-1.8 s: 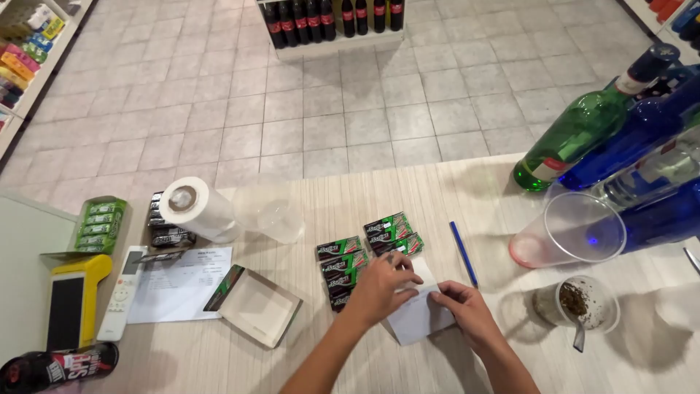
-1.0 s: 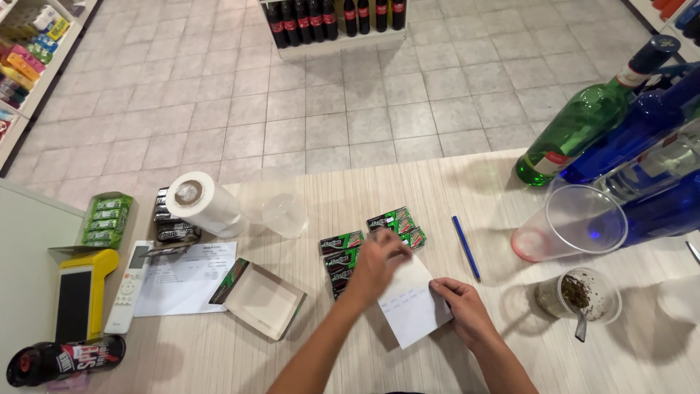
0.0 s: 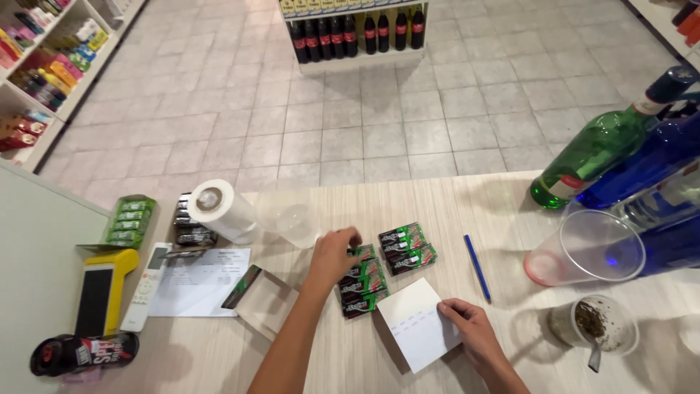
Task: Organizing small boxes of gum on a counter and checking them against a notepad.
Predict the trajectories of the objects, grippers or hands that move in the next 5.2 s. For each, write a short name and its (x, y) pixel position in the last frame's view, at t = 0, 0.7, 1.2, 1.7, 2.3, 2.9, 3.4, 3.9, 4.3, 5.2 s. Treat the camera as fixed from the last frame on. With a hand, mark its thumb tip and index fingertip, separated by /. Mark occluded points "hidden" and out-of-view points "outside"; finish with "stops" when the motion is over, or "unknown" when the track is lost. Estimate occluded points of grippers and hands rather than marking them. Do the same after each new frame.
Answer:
white label sheet: (420, 324) (417, 321) (414, 313) (425, 307) (426, 313) (433, 311) stops
black and green gum pack: (357, 254) (358, 256) (403, 255) (413, 260) (413, 260) (413, 260) (413, 260) (413, 260) (413, 260) hidden
black and green gum pack: hidden hidden hidden (350, 258) (350, 258) (350, 258) (350, 258) (350, 258) (358, 257) (418, 252)
left hand: (360, 260)/(357, 248) (352, 260)/(352, 245) (401, 259)/(396, 258) (423, 316)/(423, 300) (423, 312)/(423, 299) (408, 259)/(406, 260) (403, 252)/(400, 242) (405, 256)/(401, 237) (368, 288)/(363, 273) (429, 280)/(417, 227)
right hand: (439, 306)/(435, 310) (438, 306)/(435, 309) (436, 304)/(433, 307) (436, 310)/(439, 292) (440, 308)/(442, 292) (453, 305)/(456, 297) stops

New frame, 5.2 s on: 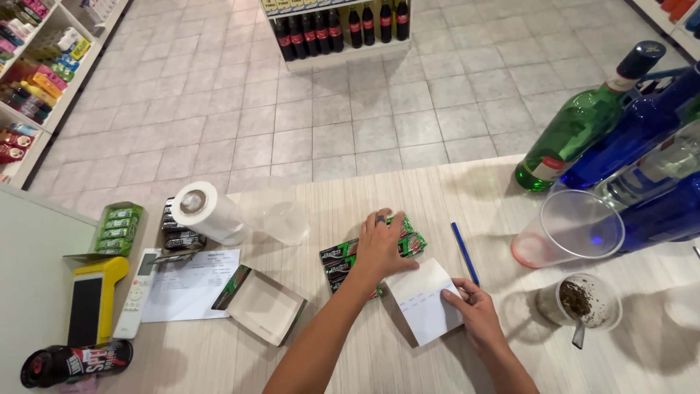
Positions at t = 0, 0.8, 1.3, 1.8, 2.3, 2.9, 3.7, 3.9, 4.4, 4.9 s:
white label sheet: (425, 301) (429, 307) (425, 321) (427, 319) (421, 313) (420, 313) (451, 318) (449, 317) (438, 322) (439, 323)
black and green gum pack: (338, 252) (338, 252) (338, 252) (338, 252) (338, 252) (342, 248) (410, 281) stops
left hand: (416, 268)/(402, 216) (419, 301)/(422, 286) (415, 322)/(412, 309) (412, 305)/(412, 302) (395, 240)/(396, 243) (338, 258)/(338, 233) (403, 282)/(405, 281) (413, 279)/(415, 278) (422, 321)/(423, 309) (424, 322)/(419, 318)
right hand: (443, 291)/(442, 286) (441, 295)/(442, 290) (423, 316)/(426, 293) (427, 307)/(431, 290) (426, 303)/(429, 291) (425, 303)/(428, 292) (460, 313)/(460, 298) (456, 312)/(457, 295) (439, 306)/(437, 292) (440, 310)/(439, 298)

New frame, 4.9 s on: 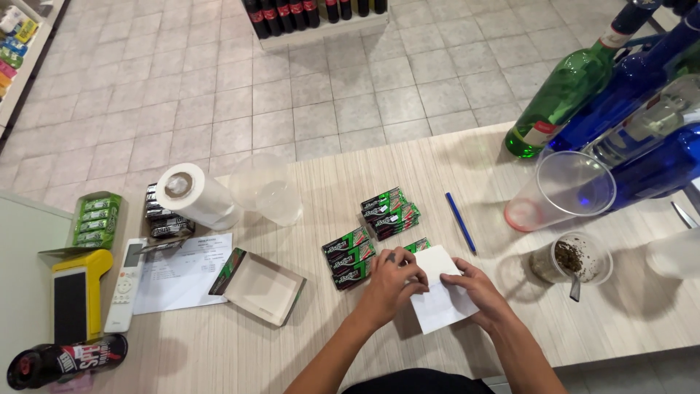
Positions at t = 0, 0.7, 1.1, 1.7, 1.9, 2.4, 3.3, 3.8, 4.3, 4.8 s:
white label sheet: (441, 289) (460, 281) (460, 283) (459, 282) (461, 282) (460, 281) (456, 263) (447, 257) (476, 253) (472, 253)
black and green gum pack: (345, 242) (345, 242) (343, 243) (368, 241) (411, 246) stops
left hand: (427, 288)/(421, 285) (412, 250)/(409, 243) (368, 240)/(379, 227) (380, 247)/(375, 233) (408, 250)/(404, 240) (402, 252)/(408, 249) (422, 271)/(421, 257) (420, 274)/(419, 272) (406, 242)/(405, 245) (404, 245)/(406, 247)
right hand: (441, 276)/(439, 265) (470, 275)/(472, 262) (469, 276)/(472, 263) (469, 276)/(472, 263) (470, 276)/(473, 262) (468, 274)/(471, 263) (446, 269)/(449, 249) (444, 270)/(448, 251) (474, 266)/(484, 251) (472, 267)/(478, 251)

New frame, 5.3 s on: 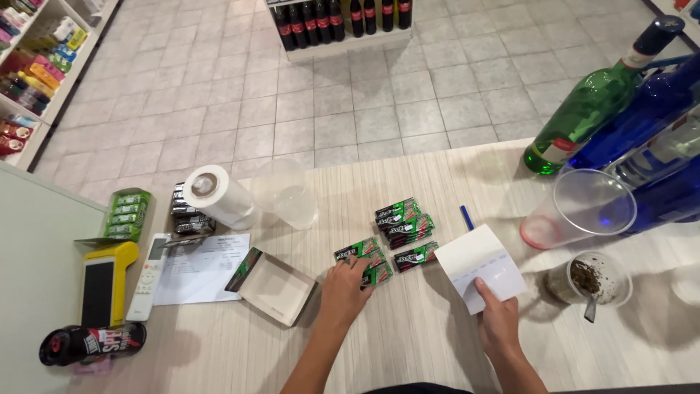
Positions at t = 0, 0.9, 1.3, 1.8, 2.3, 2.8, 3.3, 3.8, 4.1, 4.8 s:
black and green gum pack: (365, 264) (420, 253) (418, 249) (418, 249) (418, 249) (418, 249) (418, 249) hidden hidden hidden
black and green gum pack: hidden hidden (362, 281) (362, 281) (362, 281) (362, 281) (371, 278) (424, 247) (414, 252) (414, 252)
left hand: (369, 288)/(370, 261) (408, 266)/(410, 253) (448, 282)/(446, 269) (446, 283)/(445, 277) (416, 252)/(416, 253) (420, 250)/(415, 245) (365, 271)/(367, 248) (414, 258)/(418, 238) (461, 283)/(459, 266) (438, 264)/(440, 262)
right hand: (477, 281)/(483, 271) (480, 283)/(486, 271) (470, 279)/(473, 267) (466, 281)/(467, 268) (480, 280)/(484, 270) (485, 280)/(487, 272) (479, 281)/(482, 273) (478, 281)/(481, 271) (477, 274)/(475, 266) (481, 273)/(483, 263)

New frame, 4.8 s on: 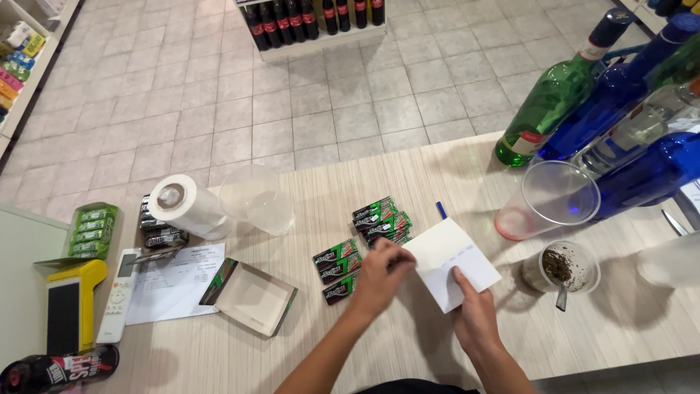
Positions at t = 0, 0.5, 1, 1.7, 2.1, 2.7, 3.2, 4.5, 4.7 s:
white label sheet: (451, 263) (463, 264) (469, 266) (434, 268) (427, 277) (425, 280) (433, 280) (421, 284) (427, 284)
left hand: (413, 264)/(415, 261) (394, 250)/(393, 243) (347, 249)/(336, 235) (414, 278)/(410, 270) (412, 283)/(409, 275) (351, 263)/(349, 265) (338, 270)/(336, 261) (398, 282)/(396, 286) (338, 281)/(343, 285)
right hand: (456, 270)/(458, 260) (469, 269)/(471, 259) (473, 273)/(478, 262) (432, 280)/(436, 266) (428, 277)/(424, 269) (434, 276)/(438, 266) (441, 275)/(444, 267) (429, 280)/(423, 276) (439, 278)/(437, 273)

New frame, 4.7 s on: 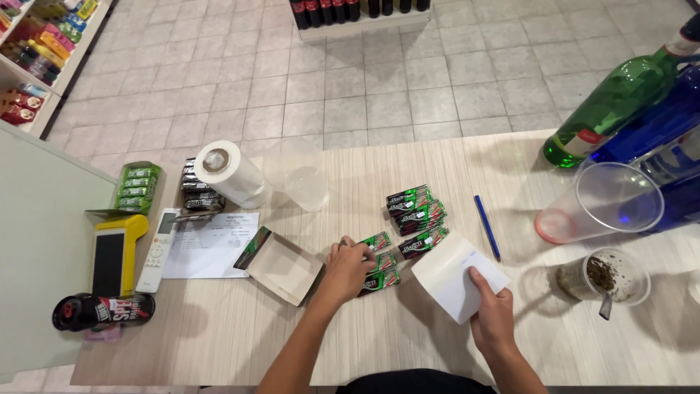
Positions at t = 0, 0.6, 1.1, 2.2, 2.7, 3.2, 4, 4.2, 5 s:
white label sheet: (459, 275) (460, 274) (454, 273) (431, 273) (476, 203) (488, 188) stops
black and green gum pack: (378, 281) (378, 281) (378, 281) (378, 281) (378, 281) (378, 281) (366, 290) (365, 298) (367, 352)
bunch of black and green gum packs: (374, 253) (374, 253) (374, 253) (374, 253) (374, 253) (374, 253) (368, 258) (369, 259) (354, 309)
left hand: (369, 261)/(374, 266) (371, 263)/(367, 259) (448, 274)/(433, 250) (435, 274)/(432, 276) (381, 271)/(379, 270) (376, 286)/(378, 285) (357, 258)/(353, 245) (365, 271)/(362, 235) (360, 316)/(357, 298)
right hand: (473, 270)/(470, 265) (473, 269)/(470, 266) (451, 281)/(452, 271) (444, 276)/(434, 282) (502, 209)/(501, 206) (513, 184)/(517, 167) (387, 291)/(373, 281) (387, 293)/(378, 285) (419, 338)/(414, 321)

